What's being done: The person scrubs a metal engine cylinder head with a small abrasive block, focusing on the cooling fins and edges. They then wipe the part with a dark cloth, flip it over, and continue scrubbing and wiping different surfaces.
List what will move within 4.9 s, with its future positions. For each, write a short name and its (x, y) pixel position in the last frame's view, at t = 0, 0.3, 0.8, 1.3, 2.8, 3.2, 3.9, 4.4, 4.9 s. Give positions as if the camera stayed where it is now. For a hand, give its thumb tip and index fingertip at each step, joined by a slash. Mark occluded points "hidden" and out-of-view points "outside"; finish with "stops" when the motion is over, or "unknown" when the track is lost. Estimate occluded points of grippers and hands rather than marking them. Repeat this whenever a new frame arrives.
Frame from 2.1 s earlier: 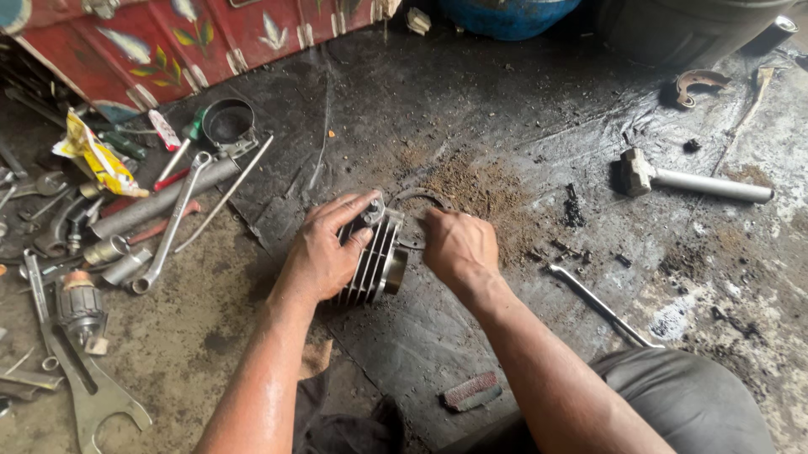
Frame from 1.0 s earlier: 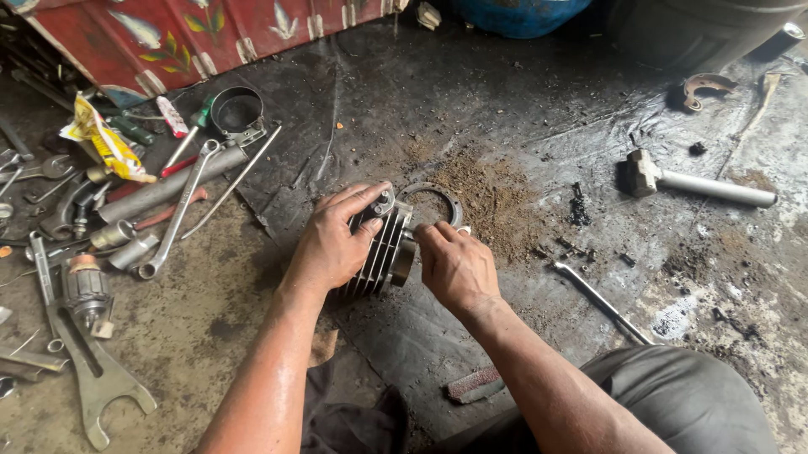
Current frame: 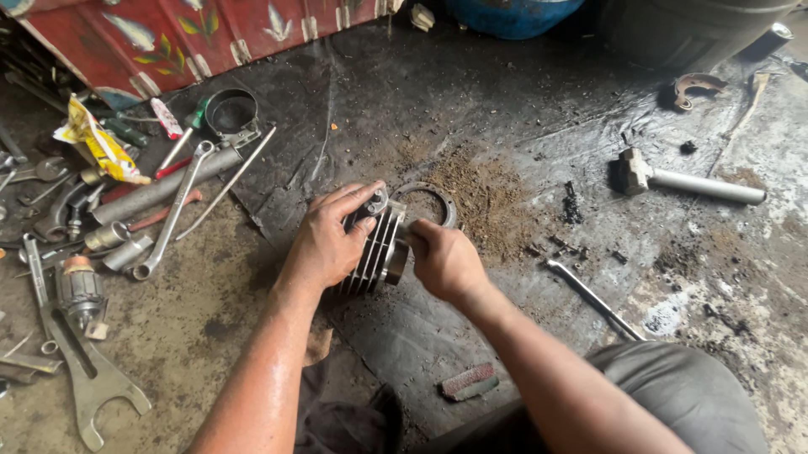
right hand: (409, 232)/(405, 232) (407, 232)/(410, 244) (405, 232)/(413, 244) (413, 236)/(417, 243) (402, 233)/(408, 248) (400, 228)/(406, 248) (391, 260)/(388, 277) (399, 257)/(406, 276) (410, 254)/(398, 253)

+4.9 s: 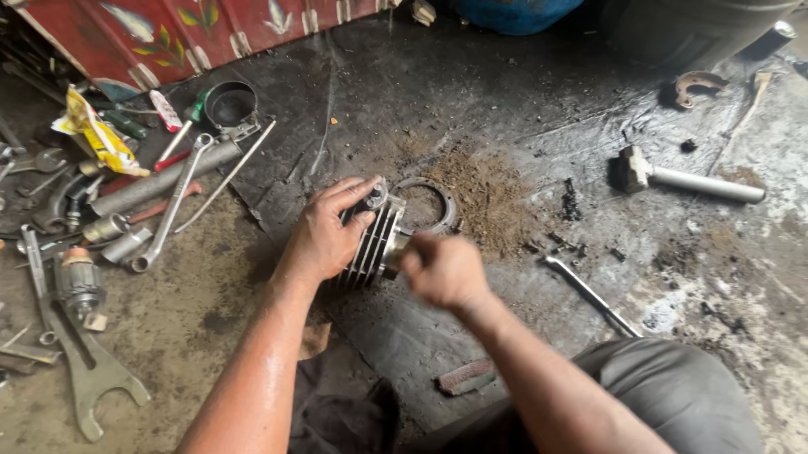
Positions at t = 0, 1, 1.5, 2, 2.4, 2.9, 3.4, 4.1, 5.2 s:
finned metal engine cylinder: (369, 238) (363, 205) (368, 244) (365, 241) (335, 241) (341, 227) (341, 231) (359, 251) (383, 254)
flat metal scraper blade: hidden (447, 271) (447, 271) (447, 271) (447, 271) (447, 271) (447, 271) (447, 271) (463, 231)
dark cloth with tan patch: (341, 399) (381, 229) (450, 329) (364, 407) (365, 226) (359, 272) (396, 402) stops
small reddish abrasive block: (465, 377) (465, 377) (465, 377) (465, 377) (465, 377) (465, 377) (456, 350) (447, 324) (443, 345)
left hand: (371, 218)/(377, 182) (349, 178)/(370, 150) (367, 215)/(371, 176) (364, 216)/(368, 180) (347, 208)/(350, 165) (325, 193)/(318, 155) (324, 195)/(321, 162) (366, 222)/(375, 193) (388, 275)/(402, 199)
right hand: (409, 249)/(397, 248) (403, 179)/(414, 183) (439, 267)/(438, 276) (351, 390)/(380, 372) (370, 226)/(378, 204) (353, 287)/(366, 258) (422, 400)/(402, 367) (458, 362)/(459, 360) (459, 222)/(458, 220)

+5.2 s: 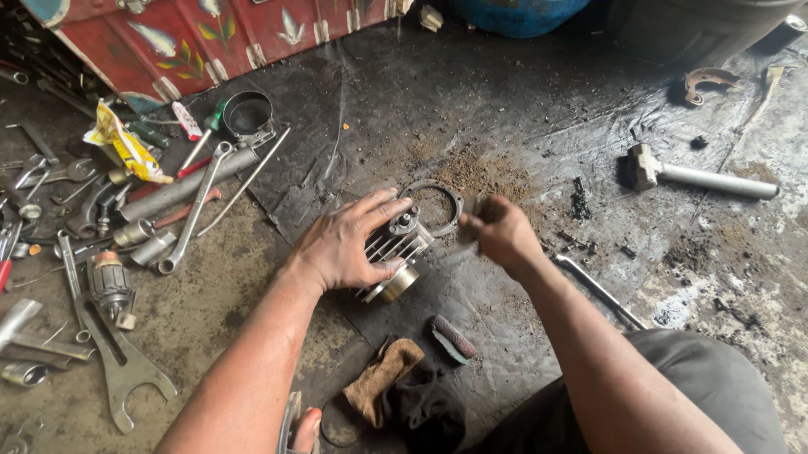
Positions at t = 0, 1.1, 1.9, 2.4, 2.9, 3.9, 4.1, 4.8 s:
flat metal scraper blade: (470, 227) (430, 208) (480, 215) (455, 220) (449, 223) (452, 217) (450, 223) (456, 214)
left hand: (399, 272)/(410, 199) (402, 282)/(395, 205) (404, 273)/(395, 203) (405, 272)/(397, 205) (404, 274)/(393, 205) stops
right hand: (467, 221)/(466, 219) (437, 218)/(423, 190) (466, 220)/(482, 190) (445, 231)/(457, 207) (440, 234)/(449, 212) (438, 223)/(449, 207) (435, 231)/(451, 212) (443, 217)/(447, 216)

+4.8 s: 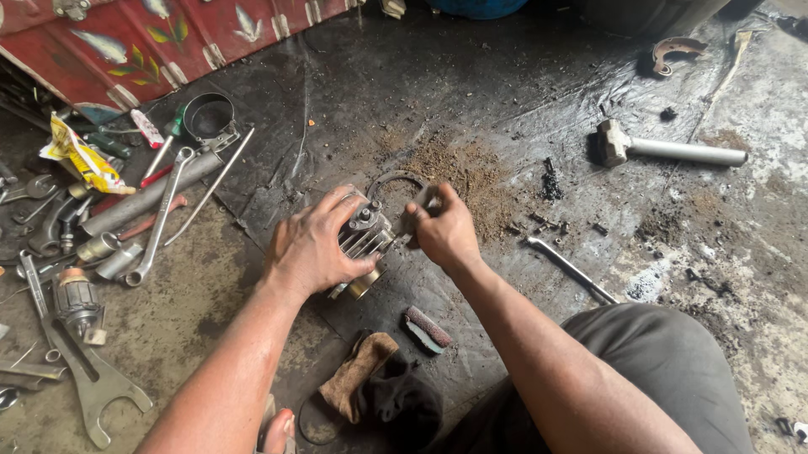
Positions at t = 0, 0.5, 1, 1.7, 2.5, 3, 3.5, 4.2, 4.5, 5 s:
flat metal scraper blade: (423, 203) (418, 211) (438, 195) (423, 208) (418, 213) (420, 211) (425, 205) (427, 215) (412, 222) (405, 226)
right hand: (414, 206)/(419, 205) (410, 206)/(419, 198) (440, 185)/(448, 180) (425, 202)/(433, 194) (409, 217)/(425, 203) (416, 212)/(434, 198) (425, 198)/(434, 190) (441, 200)/(430, 203) (414, 228)/(418, 220) (403, 230)/(400, 232)

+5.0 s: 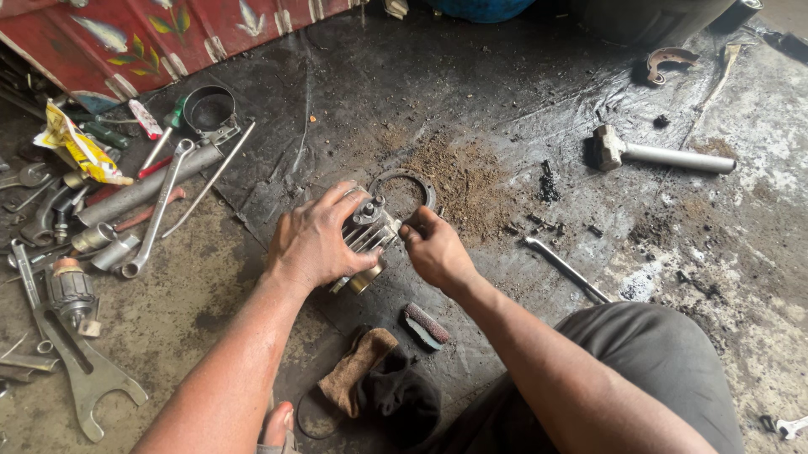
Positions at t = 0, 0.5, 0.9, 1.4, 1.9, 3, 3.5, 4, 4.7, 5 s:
right hand: (402, 227)/(398, 229) (404, 230)/(402, 230) (405, 220)/(411, 204) (409, 225)/(406, 223) (402, 226)/(398, 228) (410, 225)/(406, 226) (413, 222)/(399, 219) (415, 211)/(410, 210) (396, 229)/(394, 225) (402, 227)/(398, 225)

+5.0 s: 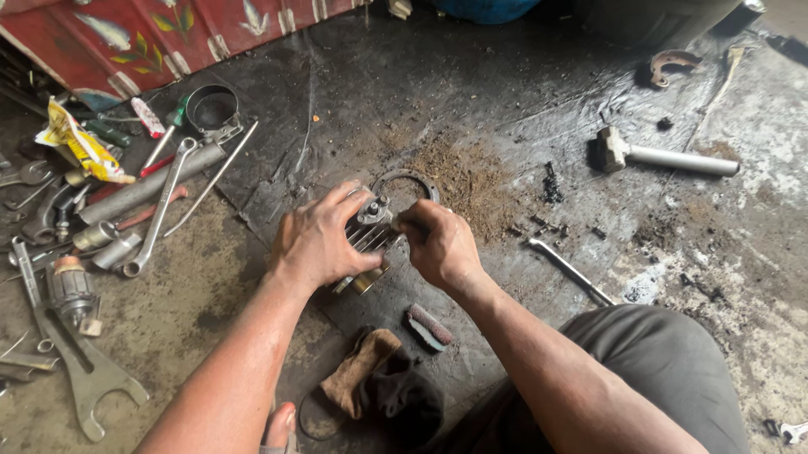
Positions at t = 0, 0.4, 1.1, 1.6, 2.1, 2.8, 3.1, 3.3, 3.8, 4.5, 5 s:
flat metal scraper blade: (399, 226) (398, 225) (403, 227) (401, 225) (429, 204) (405, 209) (406, 209) (407, 211) (460, 265) stops
small reddish abrasive block: (428, 327) (428, 327) (428, 327) (428, 327) (428, 327) (428, 327) (428, 327) (428, 327) (435, 332) (411, 198) (407, 192)
left hand: (379, 262)/(366, 193) (377, 262)/(367, 192) (380, 259)/(364, 194) (379, 261)/(365, 195) (382, 212)/(360, 192) (391, 207)/(365, 191) (391, 207)/(365, 192) (389, 207)/(363, 193) (391, 210)/(363, 185) (385, 227)/(366, 191) (385, 230)/(366, 192)
right hand: (408, 227)/(404, 224) (404, 227)/(402, 226) (404, 226)/(403, 222) (407, 226)/(411, 226) (434, 209)/(431, 191) (418, 207)/(414, 203) (416, 208)/(411, 205) (418, 212)/(411, 209) (423, 317)/(438, 308) (414, 193)/(414, 182) (409, 189)/(410, 182)

